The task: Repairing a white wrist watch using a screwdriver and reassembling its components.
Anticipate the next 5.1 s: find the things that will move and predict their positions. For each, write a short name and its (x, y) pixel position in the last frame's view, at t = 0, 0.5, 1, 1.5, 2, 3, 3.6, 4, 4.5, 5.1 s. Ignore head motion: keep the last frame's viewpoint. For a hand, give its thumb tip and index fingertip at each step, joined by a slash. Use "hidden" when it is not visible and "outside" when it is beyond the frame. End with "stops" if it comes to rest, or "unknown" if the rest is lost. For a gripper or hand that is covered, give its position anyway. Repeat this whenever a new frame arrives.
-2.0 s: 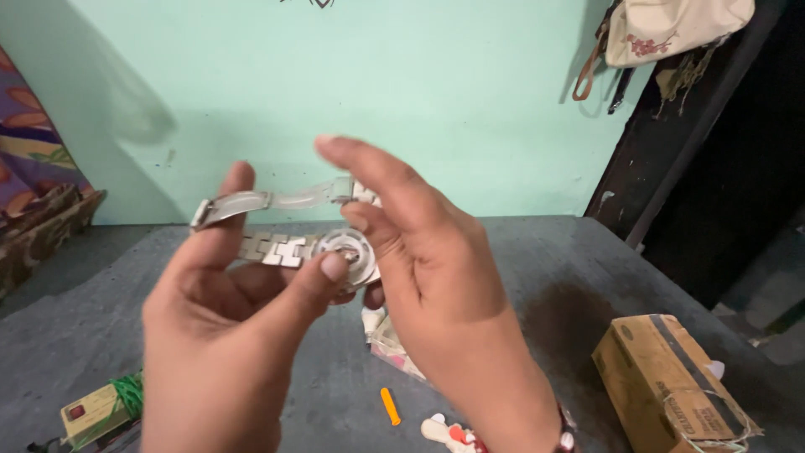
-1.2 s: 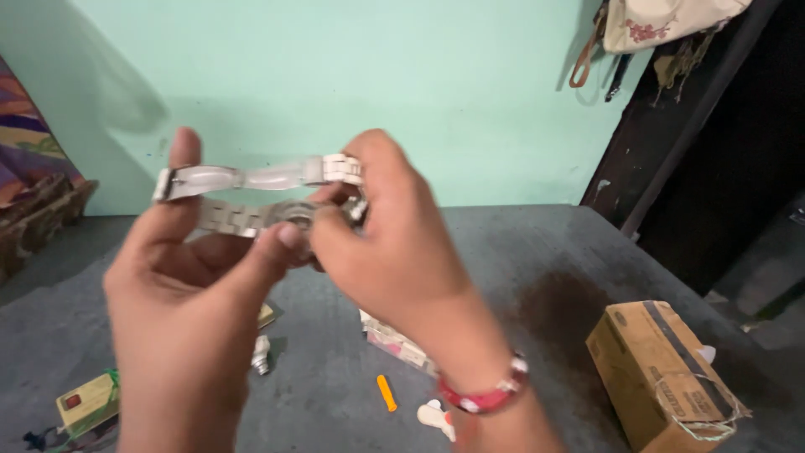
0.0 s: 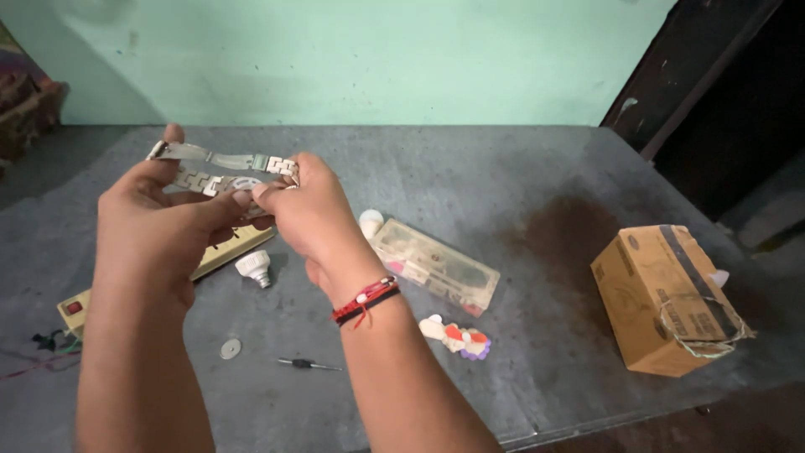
white metal-link wrist watch: (235, 182) (249, 196) (247, 203) (251, 210) (255, 207) (273, 199) (283, 196) (289, 188) (300, 184) (380, 188)
white plastic spacer ring: (248, 189) (252, 205) (253, 217) (259, 219) (262, 221) (278, 207) hidden hidden hidden hidden
left hand: (245, 194)/(183, 152) (241, 192)/(226, 168) (238, 192)/(201, 185) (241, 198)/(239, 204) (247, 204)/(230, 195) (243, 185)/(252, 187) (258, 191)/(206, 74) (252, 173)/(260, 193) (280, 177)/(272, 167) (399, 223)/(365, 175)
right hand: (259, 187)/(267, 180) (265, 196)/(274, 186) (266, 204)/(275, 193) (267, 206)/(276, 196) (265, 197)/(279, 195) (286, 193)/(309, 181) (281, 203)/(267, 202) (297, 194)/(275, 193) (305, 182)/(282, 180) (375, 192)/(352, 192)

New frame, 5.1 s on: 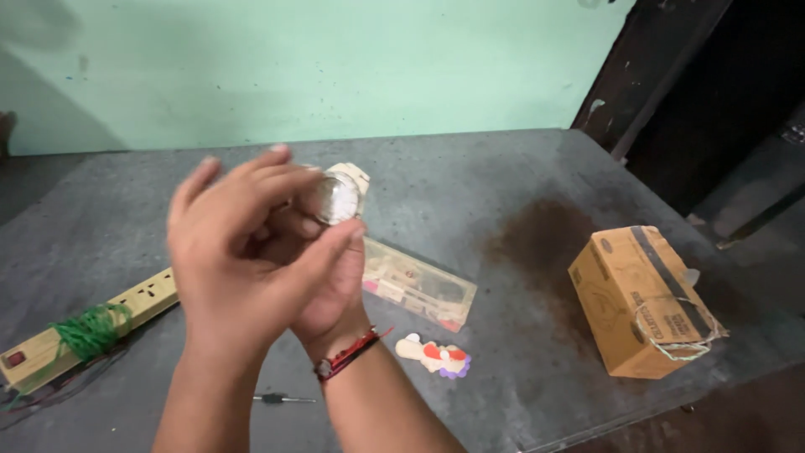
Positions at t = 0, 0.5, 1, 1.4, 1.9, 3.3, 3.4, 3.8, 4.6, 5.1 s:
white metal-link wrist watch: (340, 195) (298, 183) (288, 184) (288, 184) (279, 185) (243, 204) (211, 202) (209, 177) (225, 186) (236, 186)
left hand: (355, 230)/(315, 181) (295, 206)/(280, 201) (284, 211)/(267, 210) (279, 211)/(264, 209) outside (227, 213)/(240, 181) (211, 212)/(217, 180) (213, 188)/(196, 158) (203, 195)/(212, 173) (217, 197)/(215, 179)
right hand: (335, 199)/(309, 200) (300, 199)/(278, 195) (290, 198)/(271, 192) (293, 192)/(274, 194) (281, 194)/(271, 172) (227, 233)/(245, 207) (222, 252)/(236, 214) (224, 215)/(238, 174) (296, 168)/(261, 146) (235, 186)/(260, 152)

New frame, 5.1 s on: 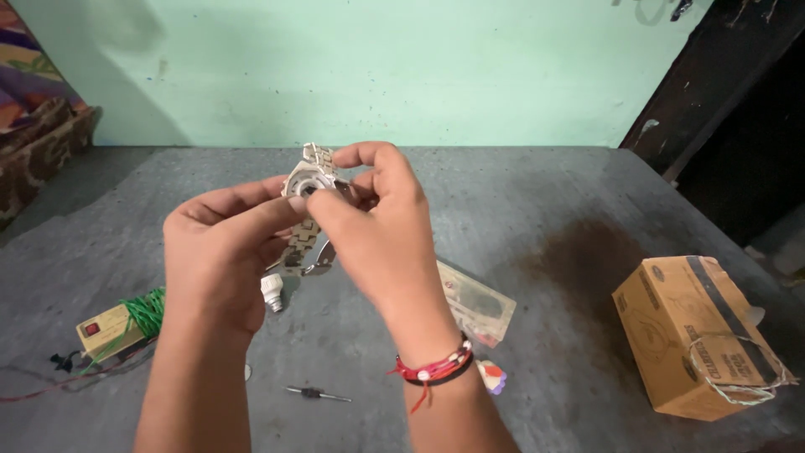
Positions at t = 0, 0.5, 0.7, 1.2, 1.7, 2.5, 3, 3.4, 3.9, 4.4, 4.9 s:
white metal-link wrist watch: (312, 191) (315, 183) (317, 182) (317, 166) (311, 164) (303, 143) (312, 145) (307, 148) (294, 142) (285, 145) (293, 181)
white plastic spacer ring: (309, 187) (309, 171) (311, 171) (311, 164) (306, 169) (303, 139) (313, 134) (308, 142) (300, 142) (299, 146) (378, 143)
left hand: (295, 201)/(292, 184) (288, 179)/(290, 168) (302, 179)/(301, 170) (295, 168)/(298, 161) (304, 182)/(301, 165) (272, 148)/(280, 142) (277, 152)/(288, 136) (283, 156)/(286, 142) (282, 173)/(278, 145) (257, 161)/(271, 138) (264, 174)/(262, 146)
right hand: (314, 191)/(335, 160) (322, 189)/(329, 159) (321, 192)/(326, 158) (326, 174)/(341, 134) (322, 179)/(368, 151) (305, 169)/(307, 146) (332, 159)/(325, 145) (329, 164)/(323, 150) (325, 167)/(329, 158) (320, 165)/(322, 156) (398, 144)/(384, 127)

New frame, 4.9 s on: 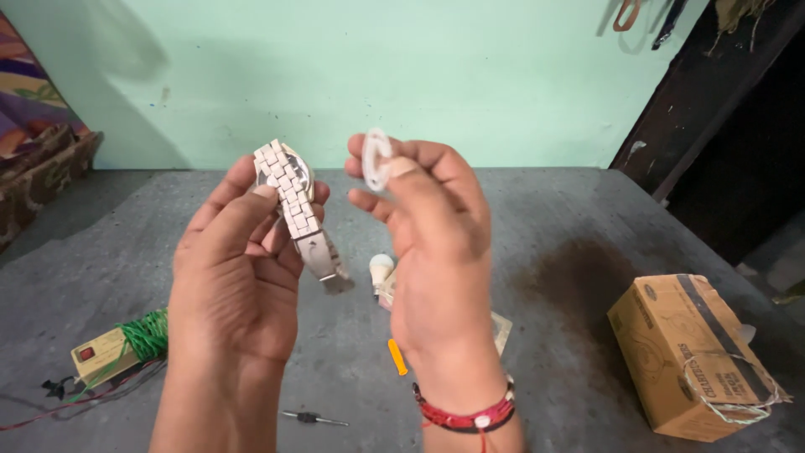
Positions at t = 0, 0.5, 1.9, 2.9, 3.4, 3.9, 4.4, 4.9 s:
white metal-link wrist watch: (292, 195) (262, 197) (286, 216) (286, 238) (283, 234) (293, 233) (272, 200) (274, 201)
white plastic spacer ring: (376, 160) (326, 199) (313, 188) (322, 199) (312, 188) (302, 190) (373, 252) (327, 241)
left hand: (263, 188)/(262, 161) (238, 193)/(225, 166) (282, 197)/(288, 186) (294, 189)/(298, 204) (285, 184)/(285, 192) (301, 192)/(301, 179) (256, 200)/(204, 147) (258, 204)/(236, 159)
right hand: (395, 161)/(382, 145) (336, 206)/(352, 182) (314, 194)/(325, 174) (311, 198)/(317, 183) (321, 192)/(319, 177) (318, 193)/(316, 183) (375, 223)/(368, 234) (277, 227)/(299, 217)

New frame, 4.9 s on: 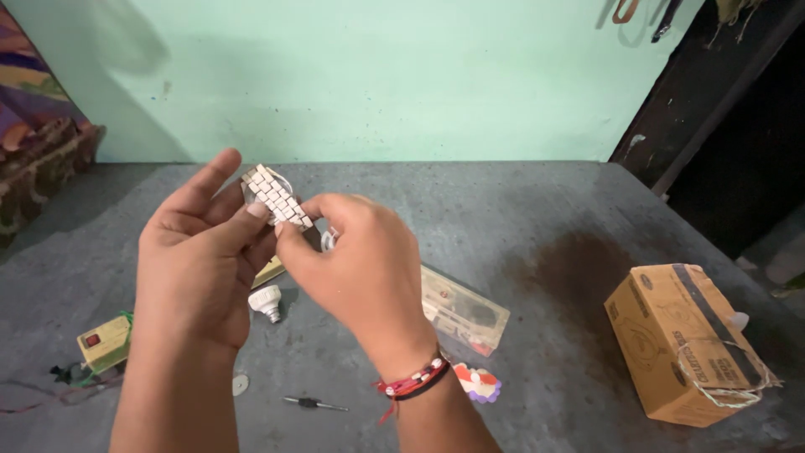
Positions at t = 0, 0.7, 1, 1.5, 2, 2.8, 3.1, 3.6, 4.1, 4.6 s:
white metal-link wrist watch: (275, 199) (291, 226) (313, 237) (338, 237) (314, 219) (320, 215) (314, 206) stops
white plastic spacer ring: (328, 239) hidden hidden hidden (389, 237) (389, 245) (386, 237) (382, 226) (386, 222) hidden
left hand: (259, 202)/(236, 158) (285, 235)/(276, 216) (296, 239)/(296, 227) (319, 234)/(326, 221) (293, 207)/(277, 192) (302, 197)/(293, 185) (292, 199)/(286, 184) (296, 192)/(287, 176) (270, 196)/(285, 173) (283, 183)/(298, 177)
right hand: (278, 225)/(300, 215) (291, 217)/(299, 224) (329, 195)/(334, 202) (363, 197)/(379, 210) (382, 200)/(387, 224) (371, 205)/(367, 223) (353, 219)/(336, 222) (327, 214)/(349, 169) (332, 208)/(357, 161) (334, 204)/(357, 155)

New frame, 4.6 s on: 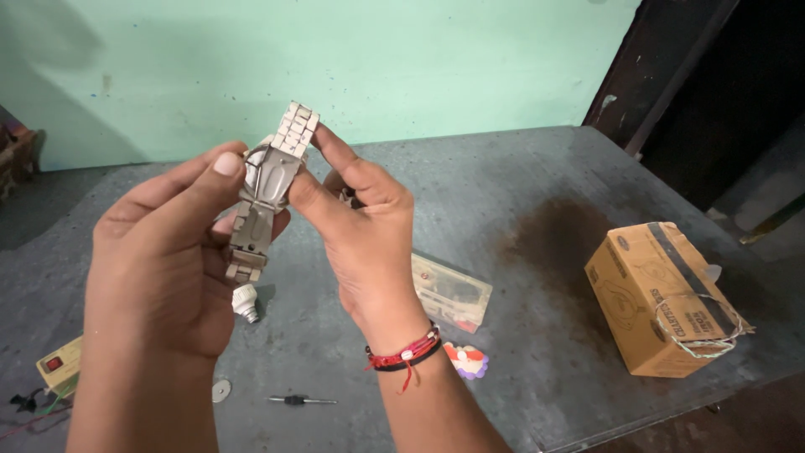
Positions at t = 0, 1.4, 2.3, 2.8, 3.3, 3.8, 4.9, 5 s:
white metal-link wrist watch: (267, 179) (289, 178) (293, 183) (306, 182) (305, 197) (268, 175) (265, 198) (265, 196)
white plastic spacer ring: hidden hidden hidden hidden (305, 170) (244, 163) (237, 185) (243, 184)
left hand: (226, 159)/(244, 153) (229, 165)/(251, 157) (235, 158)/(242, 149) (248, 157)/(253, 154) (239, 147)/(240, 141) (211, 154)/(218, 152) (203, 137)/(203, 131) (201, 139)/(200, 129)
right hand: (288, 182)/(310, 128) (329, 169)/(313, 149) (307, 178)/(317, 203) (380, 118)/(330, 192) (276, 177)/(278, 134) (301, 172)/(286, 128) (264, 185)/(255, 143) (268, 187)/(271, 150)

